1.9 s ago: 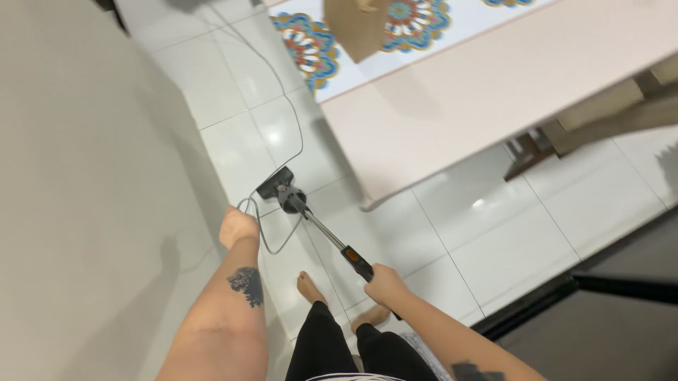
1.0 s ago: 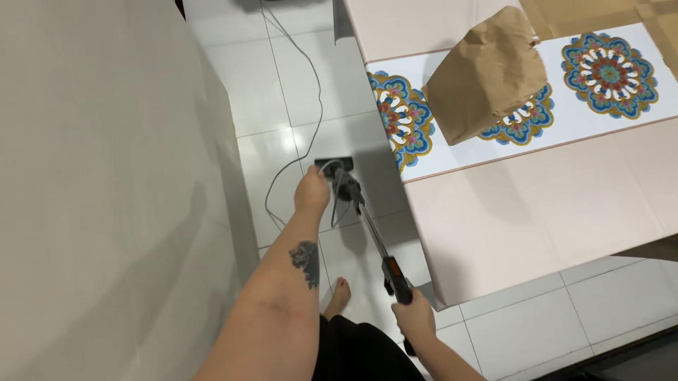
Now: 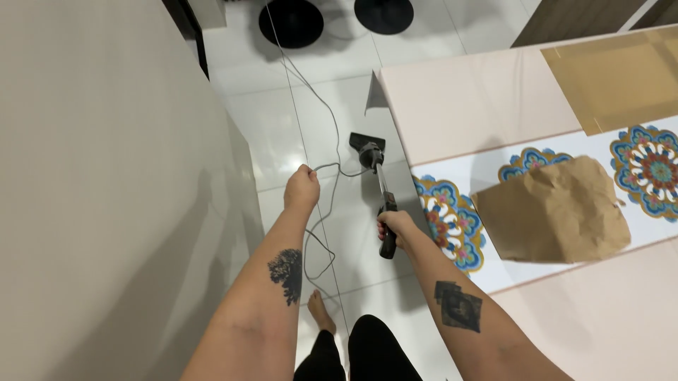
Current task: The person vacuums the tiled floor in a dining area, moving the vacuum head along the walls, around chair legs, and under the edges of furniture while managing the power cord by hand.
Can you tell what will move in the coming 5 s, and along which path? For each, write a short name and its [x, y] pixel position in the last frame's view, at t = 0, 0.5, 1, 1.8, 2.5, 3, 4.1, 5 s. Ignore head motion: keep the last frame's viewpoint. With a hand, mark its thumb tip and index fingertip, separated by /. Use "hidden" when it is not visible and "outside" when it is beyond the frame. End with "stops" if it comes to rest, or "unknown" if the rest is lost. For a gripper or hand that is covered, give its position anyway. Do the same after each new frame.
black stick vacuum cleaner: [380, 180] [370, 112] [359, 49] outside outside outside outside outside
gray power cord: [317, 169] [310, 108] [301, 67] [266, 44] outside outside outside outside
left hand: [313, 172]/[310, 175] [306, 110]/[304, 116] [296, 70]/[297, 77] [268, 49]/[273, 50] outside outside outside outside
right hand: [378, 218]/[379, 220] [352, 140]/[354, 139] [348, 65]/[351, 64] outside/[282, 0] outside outside outside outside

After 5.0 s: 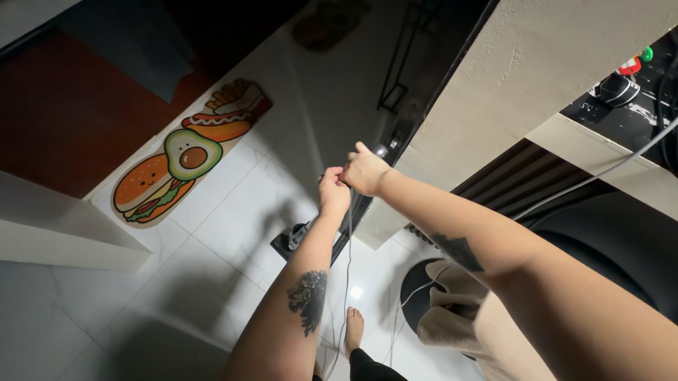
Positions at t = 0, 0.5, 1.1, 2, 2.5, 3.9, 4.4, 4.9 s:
black stick vacuum cleaner: [305, 231] [346, 169] [353, 146] [354, 142] [357, 140] hidden hidden [341, 160]
gray power cord: [350, 228] [344, 213] [344, 186] [336, 189] [343, 185] hidden hidden [338, 219]
left hand: [340, 182]/[340, 170] [334, 157]/[336, 145] [344, 124]/[346, 116] [340, 126]/[344, 119] [346, 124]/[350, 119] outside outside outside
right hand: [352, 182]/[354, 184] [356, 162]/[351, 161] [361, 139]/[362, 132] [373, 132]/[374, 132] [370, 132]/[374, 129] outside outside [322, 97]/[333, 87]

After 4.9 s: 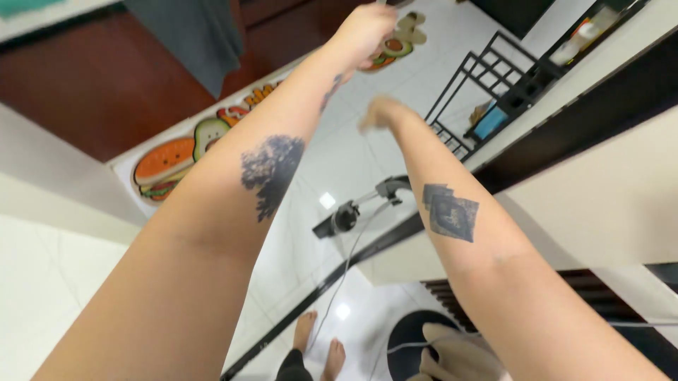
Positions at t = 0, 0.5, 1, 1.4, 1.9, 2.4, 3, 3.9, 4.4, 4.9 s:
black stick vacuum cleaner: [367, 198] [353, 203] [346, 244] [307, 196] [287, 182] [287, 213] [286, 228] [221, 234] [261, 317] [175, 297]
gray power cord: [349, 257] [368, 210] [363, 291] [333, 244] [296, 238] [260, 246] [255, 263] [225, 304] [233, 341] [204, 342]
left hand: [393, 24]/[398, 30] [374, 225]/[360, 213] [383, 286]/[384, 294] [338, 255]/[343, 250] [304, 257]/[307, 256] [269, 255]/[274, 251] [264, 274]/[270, 265] [233, 310]/[239, 306] [226, 322]/[232, 314] [215, 347]/[220, 338]
right hand: [363, 131]/[377, 123] [380, 199]/[385, 199] [382, 282]/[387, 276] [331, 224]/[334, 223] [306, 213]/[309, 211] [322, 247]/[324, 243] [321, 264]/[323, 257] [256, 261]/[258, 254] [327, 351]/[324, 337] [216, 320]/[220, 309]

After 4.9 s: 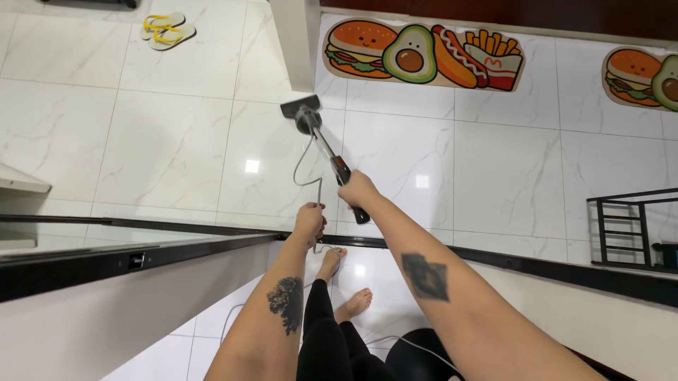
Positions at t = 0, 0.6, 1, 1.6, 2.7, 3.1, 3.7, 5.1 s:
black stick vacuum cleaner: [324, 145] [356, 204] [346, 201] [245, 105] [286, 161] [144, 172] [169, 174] [324, 191]
gray power cord: [319, 198] [318, 209] [331, 231] [275, 181] [276, 177] [227, 194] [234, 197] [279, 216]
left hand: [319, 209]/[324, 207] [316, 215]/[321, 210] [327, 197]/[333, 195] [281, 188]/[285, 183] [282, 183]/[285, 177] [238, 195]/[240, 192] [241, 202]/[247, 199] [244, 185]/[246, 179]
right hand: [343, 191]/[349, 185] [418, 260]/[417, 248] [404, 250]/[403, 242] [278, 137]/[282, 133] [357, 158]/[349, 152] [196, 179]/[196, 175] [225, 172]/[223, 169] [406, 195]/[398, 186]

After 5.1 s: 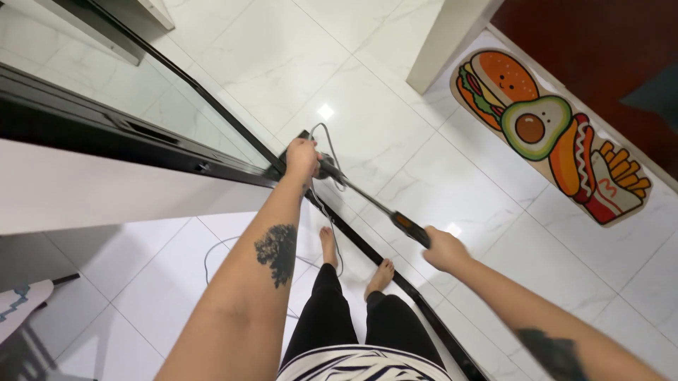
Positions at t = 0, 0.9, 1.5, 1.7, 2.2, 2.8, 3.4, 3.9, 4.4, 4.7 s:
black stick vacuum cleaner: [366, 196] [285, 87] [203, 15] [206, 7] [329, 49] outside outside [366, 51] [310, 3] outside
gray power cord: [318, 190] [304, 123] [266, 105] [266, 100] [280, 23] [235, 22] [243, 6] [301, 2] [290, 32] [283, 21]
left hand: [310, 148]/[315, 144] [274, 81]/[278, 78] [227, 74]/[225, 74] [228, 71]/[233, 73] [275, 24]/[280, 30] [237, 27]/[243, 29] [242, 10]/[250, 12] [296, 9]/[304, 7] outside/[282, 1] outside
right hand: [428, 251]/[426, 239] [319, 118]/[322, 115] [235, 48]/[240, 47] [242, 40]/[247, 39] [392, 83]/[389, 77] [281, 28]/[285, 27] [269, 1]/[272, 0] [429, 88]/[430, 84] [348, 53]/[349, 52] outside

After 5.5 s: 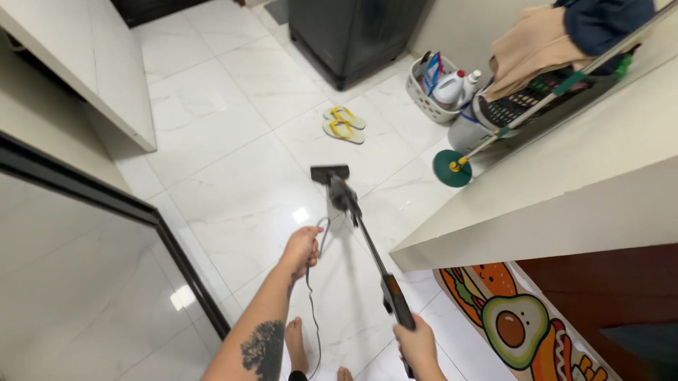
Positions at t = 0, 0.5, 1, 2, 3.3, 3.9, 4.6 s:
black stick vacuum cleaner: [370, 243] [366, 197] [368, 251] [412, 198] [385, 275] [383, 283] [434, 147]
gray power cord: [321, 233] [333, 211] [343, 224] [354, 206] [333, 254] [329, 254] [387, 196]
left hand: [315, 229]/[323, 229] [337, 218]/[343, 219] [340, 222]/[348, 223] [345, 215]/[352, 217] [328, 259]/[332, 259] [322, 257]/[329, 256] [386, 204]/[384, 202]
right hand: [397, 328]/[400, 317] [372, 256]/[376, 259] [359, 331]/[363, 330] [393, 209]/[394, 214] [357, 280]/[350, 298] [363, 310]/[360, 326] [425, 164]/[422, 175]

